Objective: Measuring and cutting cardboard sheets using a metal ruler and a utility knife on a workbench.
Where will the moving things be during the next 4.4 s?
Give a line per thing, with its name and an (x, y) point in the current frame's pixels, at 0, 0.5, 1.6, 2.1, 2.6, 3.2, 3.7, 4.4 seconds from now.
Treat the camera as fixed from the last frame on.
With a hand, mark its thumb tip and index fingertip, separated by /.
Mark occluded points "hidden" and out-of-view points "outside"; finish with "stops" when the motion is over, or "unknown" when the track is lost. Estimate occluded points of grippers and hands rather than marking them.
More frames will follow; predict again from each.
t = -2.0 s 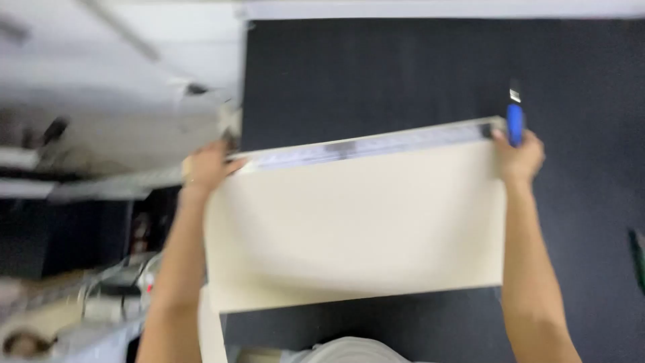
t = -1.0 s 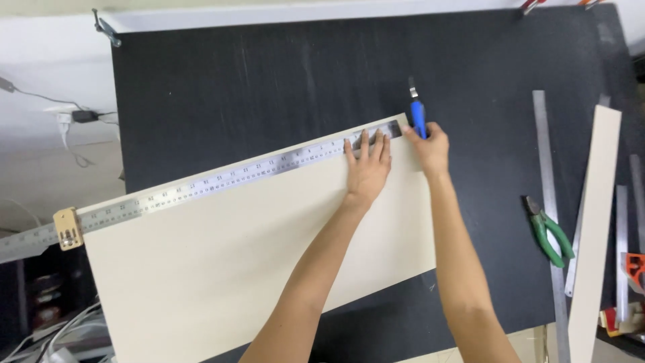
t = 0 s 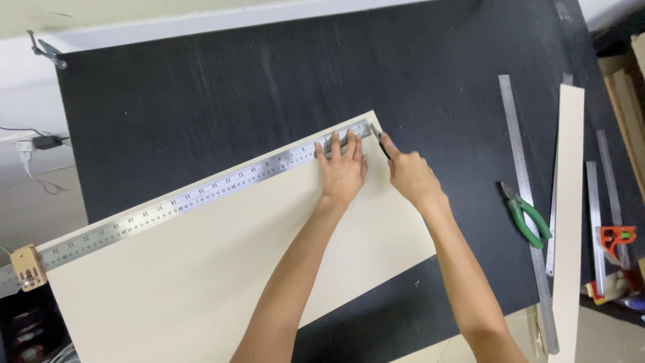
large cream cardboard sheet: (247, 257) (247, 257) (276, 281) (248, 227) (245, 233) (232, 240) (239, 244) (238, 251)
long steel ruler with brass stop: (131, 224) (129, 227) (145, 265) (167, 289) (180, 314) (156, 339) stops
blue utility knife: (385, 148) (437, 188) (459, 250) (433, 219) (429, 226) (434, 231) (425, 216) (427, 213)
left hand: (364, 159)/(359, 139) (241, 158)/(232, 135) (40, 294)/(10, 332) (58, 308)/(33, 345) (57, 337)/outside (69, 335)/(70, 355) (63, 328)/(72, 332) (56, 337)/(69, 348)
right hand: (392, 163)/(382, 138) (423, 199)/(430, 202) (435, 247)/(449, 245) (414, 217)/(419, 218) (413, 214)/(418, 216) (402, 235)/(421, 223) (402, 224)/(421, 220) (401, 224)/(421, 223)

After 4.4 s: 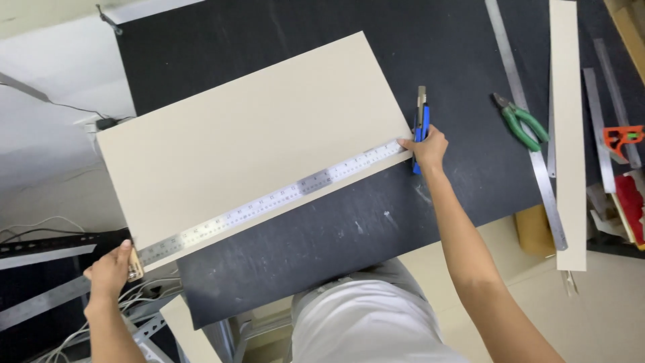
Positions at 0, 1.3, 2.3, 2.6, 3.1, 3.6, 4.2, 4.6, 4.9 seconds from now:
long steel ruler with brass stop: (202, 231) (207, 234) (218, 221) (214, 227) (211, 211) (208, 195) (398, 91) (475, 68) (501, 88)
blue utility knife: (421, 126) (420, 123) (428, 160) (470, 157) (559, 212) (545, 211) (564, 210) (635, 257) (621, 299)
plain steel ruler: (524, 116) (524, 116) (524, 116) (524, 116) (524, 116) (519, 106) (548, 105) outside (637, 134)
left hand: (126, 239)/(135, 256) (361, 191)/(367, 171) (386, 165)/(395, 146) (353, 166)/(357, 148) unknown
right hand: (399, 140)/(417, 137) (400, 141)/(414, 130) (430, 173)/(419, 156) (459, 165)/(462, 154) (540, 214)/(555, 225) (538, 220)/(548, 222) (558, 226)/(571, 220) (608, 249)/(628, 252) (585, 284)/(616, 278)

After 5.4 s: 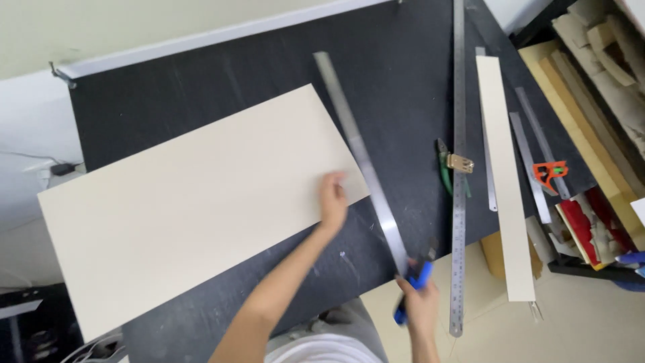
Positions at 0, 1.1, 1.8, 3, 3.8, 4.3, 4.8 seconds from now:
blue utility knife: (417, 282) (375, 193) (377, 198) (378, 205) (318, 84) (324, 108) (367, 148)
plain steel ruler: (363, 161) (321, 135) (330, 124) (330, 117) (321, 112) (322, 119) (323, 122)
left hand: (339, 189)/(347, 177) (333, 174)/(311, 130) (343, 172)/(318, 124) stops
right hand: (400, 279)/(410, 261) (377, 209)/(373, 187) (385, 221)/(371, 191) (389, 227)/(371, 196) (325, 101)/(320, 80) (337, 121)/(325, 107) (370, 156)/(362, 137)

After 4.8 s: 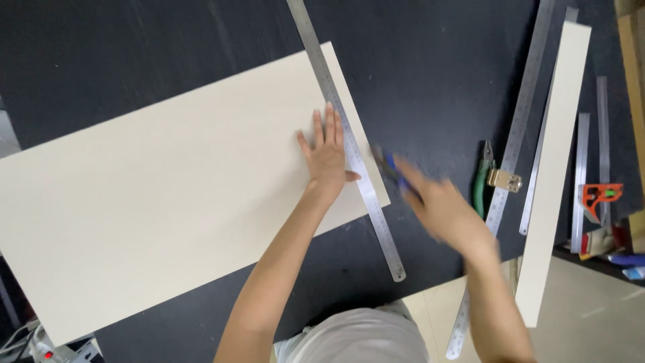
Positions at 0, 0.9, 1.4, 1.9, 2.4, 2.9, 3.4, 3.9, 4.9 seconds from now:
blue utility knife: (397, 173) (338, 64) (410, 227) (333, 61) (400, 232) (339, 64) (353, 109) (416, 237) (384, 119)
right hand: (401, 187)/(393, 154) (349, 86)/(337, 60) (415, 244)/(402, 224) (338, 89)/(333, 58) (412, 260)/(397, 224) (341, 91)/(339, 60) (358, 140)/(349, 112) (424, 260)/(411, 232) (385, 154)/(381, 117)

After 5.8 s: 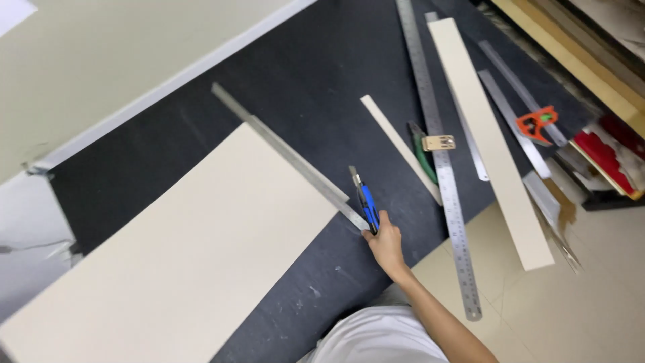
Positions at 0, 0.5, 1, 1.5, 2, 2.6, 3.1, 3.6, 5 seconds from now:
large cream cardboard sheet: hidden hidden (188, 259) (188, 256) (188, 256) (188, 256) (213, 242) (223, 233) (227, 235)
blue utility knife: (367, 202) (498, 155) (543, 129) (275, 274) (196, 338) (195, 334) (240, 201) (233, 191) (170, 146)
plain steel ruler: (292, 158) (331, 161) stops
orange combination square: (537, 122) (537, 122) (537, 122) (230, 278) outside outside outside outside (40, 242)
right hand: (365, 235)/(375, 221) (479, 179)/(493, 172) (505, 149)/(521, 151) (280, 316)/(278, 293) outside/(199, 359) outside (239, 224)/(248, 220) (229, 221)/(250, 205) (171, 171)/(182, 165)

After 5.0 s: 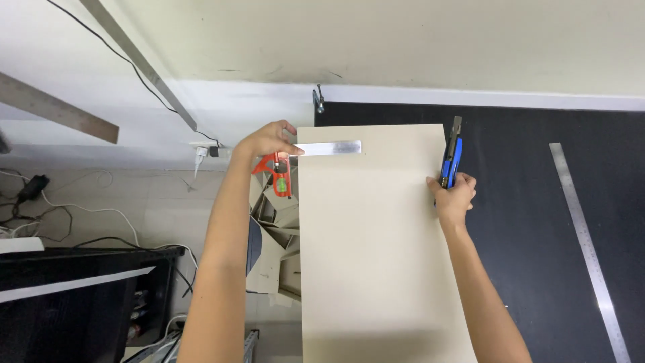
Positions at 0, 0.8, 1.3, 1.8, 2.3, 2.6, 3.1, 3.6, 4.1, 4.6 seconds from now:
large cream cardboard sheet: (381, 252) (380, 261) (380, 261) (380, 261) (374, 250) (361, 264) stops
blue utility knife: (451, 159) (383, 167) (376, 174) (484, 321) outside outside outside outside (387, 296) (364, 282)
orange combination square: (278, 166) (286, 163) (287, 167) (291, 290) outside outside outside (268, 289) stops
left hand: (302, 157)/(295, 137) (314, 152)/(306, 137) (313, 152)/(304, 135) (319, 271)/(313, 218) outside outside outside (296, 272)/(283, 229) (301, 264)/(288, 239) (300, 265)/(286, 242)
right hand: (429, 182)/(443, 183) (384, 190)/(389, 162) (377, 197)/(378, 170) (458, 338)/(481, 357) outside outside outside outside (388, 321)/(396, 291) (370, 312)/(367, 280)

